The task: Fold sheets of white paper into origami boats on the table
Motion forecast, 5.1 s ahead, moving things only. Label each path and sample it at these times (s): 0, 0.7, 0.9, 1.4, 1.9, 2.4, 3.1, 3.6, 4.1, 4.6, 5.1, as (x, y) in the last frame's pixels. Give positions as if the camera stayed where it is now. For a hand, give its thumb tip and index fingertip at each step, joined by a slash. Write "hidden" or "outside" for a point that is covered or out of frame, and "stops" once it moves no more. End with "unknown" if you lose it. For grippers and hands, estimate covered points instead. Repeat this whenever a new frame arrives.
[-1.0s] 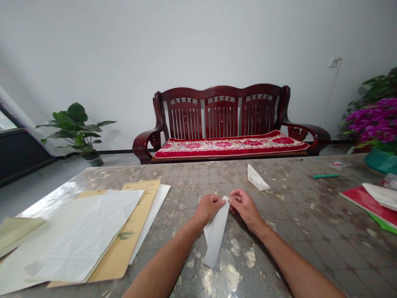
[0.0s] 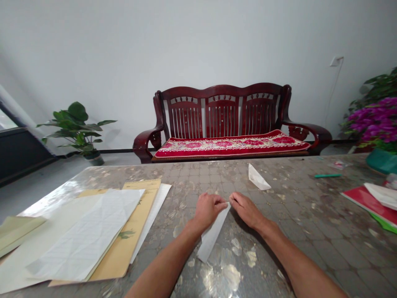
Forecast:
folded white lined paper: (212, 232) (209, 222) (206, 215) (204, 207) (214, 211) (215, 213) (215, 214) (216, 215) (216, 220) (215, 210) (215, 201)
left hand: (225, 204)/(227, 208) (205, 196)/(206, 201) (197, 192)/(198, 199) (192, 193)/(192, 187) (202, 215)/(200, 198) (204, 221)/(199, 203) (212, 201)/(213, 199) (213, 204)/(213, 204) (213, 204)/(212, 206) (211, 199)/(210, 204) (215, 201)/(215, 203)
right hand: (230, 199)/(231, 206) (228, 200)/(223, 200) (216, 222)/(211, 203) (221, 213)/(214, 206) (233, 200)/(229, 187) (228, 203)/(231, 185) (223, 201)/(225, 181) (224, 200)/(227, 182) (224, 200)/(226, 182) (227, 199)/(224, 195) (224, 202)/(221, 199)

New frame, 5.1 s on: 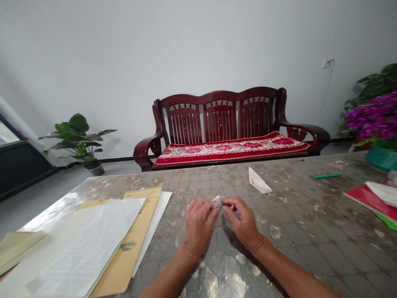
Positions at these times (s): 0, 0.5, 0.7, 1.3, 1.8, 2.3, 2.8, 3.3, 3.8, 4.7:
folded white lined paper: (216, 207) (216, 207) (217, 207) (220, 205) (215, 208) (216, 205) (227, 238) (223, 241) (223, 240) (212, 222)
left hand: (216, 207)/(216, 209) (215, 207)/(216, 210) (217, 209)/(218, 211) (218, 209)/(220, 211) (220, 208)/(218, 205) (223, 198)/(225, 200) (221, 203)/(219, 207) (218, 204)/(215, 209) (217, 205)/(215, 212) (201, 197)/(201, 202)
right hand: (226, 207)/(222, 205) (227, 205)/(225, 201) (225, 204)/(225, 204) (226, 209)/(220, 209) (225, 206)/(222, 210) (223, 201)/(224, 207) (220, 204)/(223, 205) (222, 213)/(214, 213) (219, 207)/(223, 218) (213, 229)/(210, 203)

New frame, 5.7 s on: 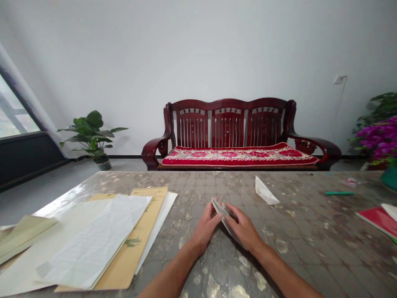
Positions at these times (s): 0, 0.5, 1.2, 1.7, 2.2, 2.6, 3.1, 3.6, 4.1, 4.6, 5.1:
folded white lined paper: (226, 221) (224, 211) (224, 223) (217, 222) (216, 225) stops
left hand: (222, 213)/(218, 199) (225, 216)/(223, 202) (213, 217)/(222, 207) (203, 219)/(215, 209) (202, 225)/(216, 216) (198, 226)/(211, 218) (223, 234)/(224, 218) (220, 237)/(220, 219) (218, 235)/(220, 219) (220, 236)/(222, 220) (218, 234)/(218, 216)
right hand: (226, 216)/(224, 204) (228, 215)/(221, 202) (235, 217)/(224, 207) (229, 222)/(222, 220) (230, 226)/(221, 224) (230, 231)/(223, 229) (224, 233)/(222, 228) (228, 227)/(225, 228) (232, 209)/(226, 209) (218, 221)/(211, 213) (218, 212)/(215, 200)

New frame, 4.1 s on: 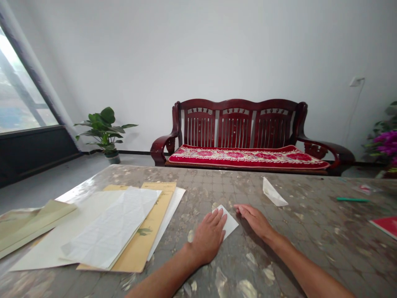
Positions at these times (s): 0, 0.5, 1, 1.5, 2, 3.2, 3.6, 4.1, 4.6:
left hand: (225, 231)/(227, 217) (227, 233)/(229, 218) (225, 231)/(225, 214) (220, 227)/(222, 214) (202, 225)/(214, 216) (214, 224)/(213, 224) (212, 216)/(212, 221) (209, 215)/(211, 213) (212, 217)/(212, 221)
right hand: (240, 207)/(233, 208) (226, 218)/(218, 210) (225, 210)/(222, 199) (234, 212)/(229, 201) (229, 236)/(221, 221) (234, 222)/(228, 222) (235, 216)/(233, 222) (237, 216)/(237, 220) (236, 217)/(237, 221)

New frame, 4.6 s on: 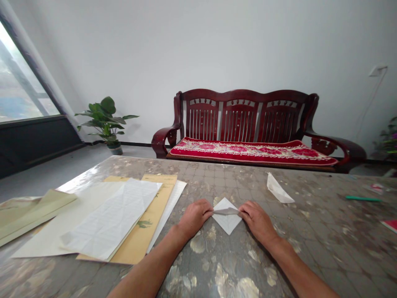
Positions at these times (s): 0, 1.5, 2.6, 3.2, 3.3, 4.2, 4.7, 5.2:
left hand: (213, 212)/(214, 215) (212, 211)/(210, 215) (211, 209)/(210, 212) (214, 213)/(231, 205) (217, 215)/(233, 209) (229, 219)/(227, 201) (222, 209)/(226, 198) (221, 209)/(224, 196)
right hand: (239, 212)/(239, 216) (241, 209)/(243, 216) (239, 207)/(243, 213) (239, 207)/(243, 210) (239, 207)/(243, 210) (240, 207)/(242, 210) (241, 207)/(242, 210) (232, 216)/(226, 205)

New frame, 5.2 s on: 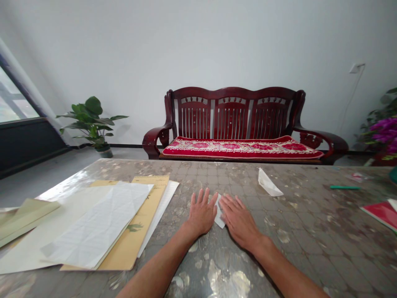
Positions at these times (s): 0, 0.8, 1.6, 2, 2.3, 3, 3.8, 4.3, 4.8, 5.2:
folded white lined paper: (220, 212) (219, 212) (221, 194) (225, 203) (224, 206) (223, 203) (223, 202) (222, 204) stops
left hand: (214, 206)/(217, 194) (215, 208)/(226, 195) (213, 202)/(212, 200) (215, 206)/(217, 194) (219, 212)/(224, 209) (210, 204)/(209, 210) (218, 208)/(219, 209) (220, 209)/(217, 213) (216, 206)/(212, 214) (210, 204)/(207, 209)
right hand: (224, 213)/(219, 202) (232, 218)/(228, 201) (236, 205)/(234, 193) (238, 205)/(234, 208) (234, 208)/(232, 212) (234, 204)/(235, 209) (232, 209)/(230, 210) (227, 210)/(228, 213) (233, 206)/(234, 212) (233, 206)/(236, 212)

